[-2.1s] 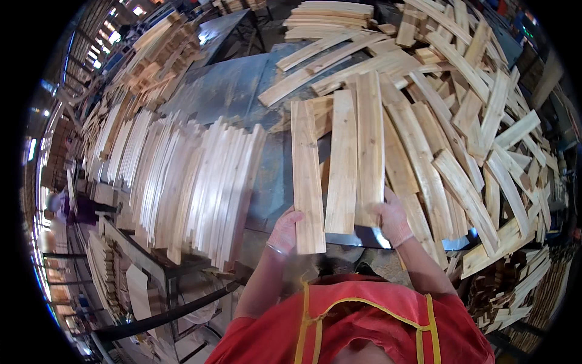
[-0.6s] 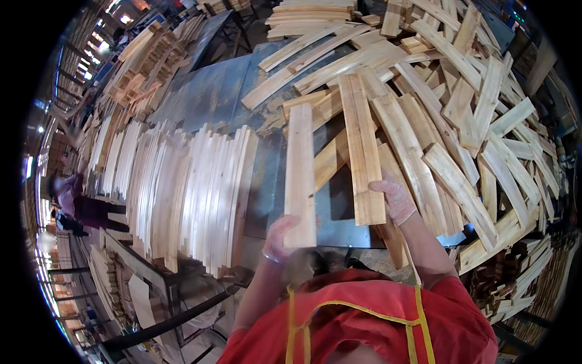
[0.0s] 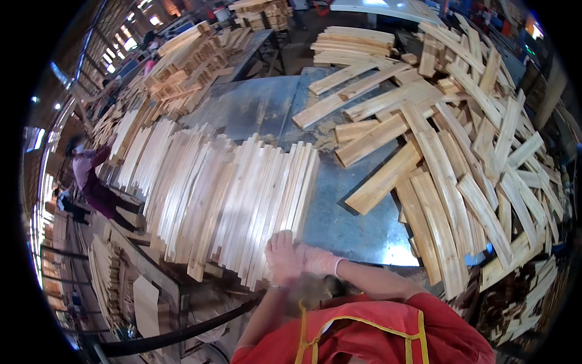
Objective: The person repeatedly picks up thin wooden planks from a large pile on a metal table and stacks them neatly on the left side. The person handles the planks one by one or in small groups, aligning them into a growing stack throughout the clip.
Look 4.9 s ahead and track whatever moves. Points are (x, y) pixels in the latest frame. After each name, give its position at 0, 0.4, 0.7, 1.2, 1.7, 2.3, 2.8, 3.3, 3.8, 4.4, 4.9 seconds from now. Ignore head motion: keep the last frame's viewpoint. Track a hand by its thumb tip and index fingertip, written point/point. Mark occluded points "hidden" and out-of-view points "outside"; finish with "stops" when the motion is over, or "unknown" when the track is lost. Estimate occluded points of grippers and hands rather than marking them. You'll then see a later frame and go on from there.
tan wooden plank: (307, 195) (304, 211) (304, 211) (304, 211) hidden hidden hidden hidden hidden hidden hidden
golden wooden plank: (384, 177) (384, 177) (394, 172) (375, 221) (352, 214) (486, 248) (536, 306) hidden hidden hidden hidden
long pale plank: (438, 173) (438, 173) (438, 173) (438, 173) (438, 173) (438, 173) (438, 173) (438, 173) (411, 192) (302, 210) hidden
light tan plank: (440, 232) (440, 232) (456, 215) (469, 224) (469, 224) (469, 224) (469, 224) (469, 224) (469, 224) (402, 214) (345, 216)
left hand: (302, 248)/(287, 231) (344, 227)/(335, 200) (363, 216)/(352, 184) (339, 264)/(348, 254) (327, 268)/(322, 253) (412, 205)/(403, 182) (397, 221)/(384, 217) (393, 236)/(375, 225) (381, 266)/(373, 251) (294, 246)/(288, 228) (308, 241)/(292, 226)
right hand: (301, 264)/(298, 241) (408, 241)/(420, 220) (421, 237)/(428, 215) (407, 228)/(409, 215) (340, 253)/(335, 239) (478, 292)/(483, 279) (523, 313)/(525, 311) (462, 273)/(460, 257) (422, 239)/(413, 220) (411, 243)/(418, 213) (345, 212)/(341, 207)

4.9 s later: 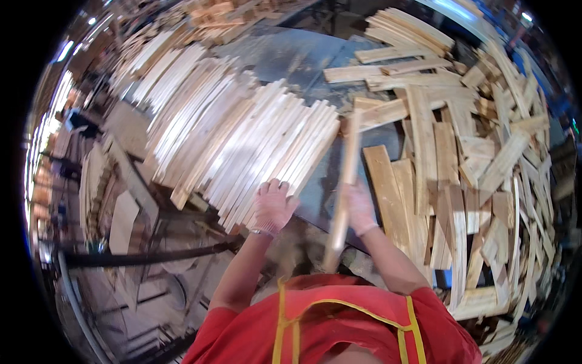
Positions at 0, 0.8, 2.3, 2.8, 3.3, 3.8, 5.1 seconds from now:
light tan plank: (344, 189) (313, 166) hidden hidden hidden hidden hidden
orange-brown plank: (387, 202) (356, 187) (332, 177) (332, 177) hidden hidden hidden
tan wooden plank: (422, 148) (422, 148) (420, 147) (373, 194) (341, 170) (327, 176) hidden
long pale plank: hidden (454, 242) (454, 242) (454, 242) (444, 246) (346, 202) hidden
left hand: (298, 202)/(288, 182) (301, 223)/(295, 194) (303, 215)/(302, 188) (342, 219)/(353, 221) (314, 226)/(314, 207) (306, 230)/(302, 210) (326, 231)/(325, 212)
right hand: (345, 185)/(343, 180) (357, 192)/(366, 188) (390, 189)/(410, 178) (419, 253)/(439, 234) (441, 277)/(421, 266) (324, 229)/(329, 230) (442, 256)/(434, 243)

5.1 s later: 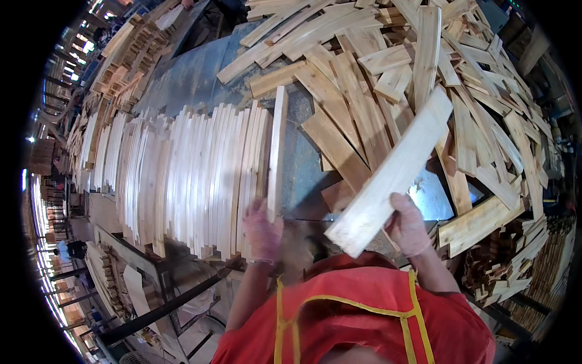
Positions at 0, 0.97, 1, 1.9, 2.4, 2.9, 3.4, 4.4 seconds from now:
wide whitish plank: (393, 173) (269, 173) (271, 172) hidden hidden hidden hidden hidden
light brown plank: (362, 109) (352, 144) (353, 144) (328, 168) (289, 156) (273, 163) hidden hidden
long knotty plank: hidden hidden hidden (341, 119) (341, 119) (341, 119) (334, 104) (288, 161)
brown wooden plank: hidden hidden hidden (324, 137) (324, 137) (324, 137) (326, 125) hidden
left hand: (276, 216)/(266, 200) (278, 219)/(266, 194) (280, 220)/(268, 194) (331, 218)/(315, 196) (290, 211)/(281, 199) (296, 213)/(283, 193) (346, 146)/(325, 137) (291, 226)/(284, 209)
right hand: (395, 195)/(384, 182) (364, 201)/(362, 194) (361, 207)/(355, 198) (365, 225)/(366, 193) (330, 174)/(334, 155) (429, 92)/(433, 86) (364, 153)/(351, 128) (301, 219)/(290, 190)

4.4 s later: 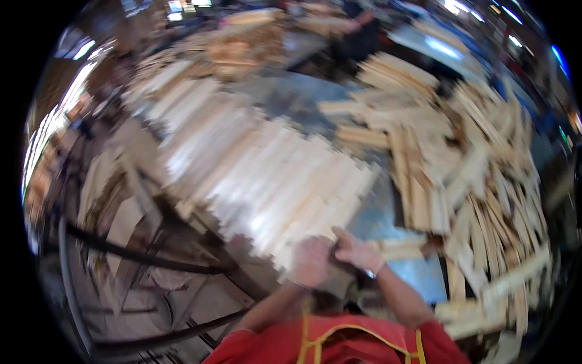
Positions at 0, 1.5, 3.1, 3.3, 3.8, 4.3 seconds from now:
yellow-tan plank: hidden hidden (300, 195) (308, 188) (223, 137) (195, 138)
left hand: (325, 260)/(326, 244) (362, 276)/(362, 253) (280, 220)/(282, 212) (295, 230)/(294, 214) (212, 181)/(209, 168) (247, 222)/(245, 208)
right hand: (338, 257)/(338, 231) (404, 267)/(397, 248) (344, 239)/(342, 231) (346, 238)/(348, 229) (343, 241)/(364, 231) (336, 239)/(360, 229)

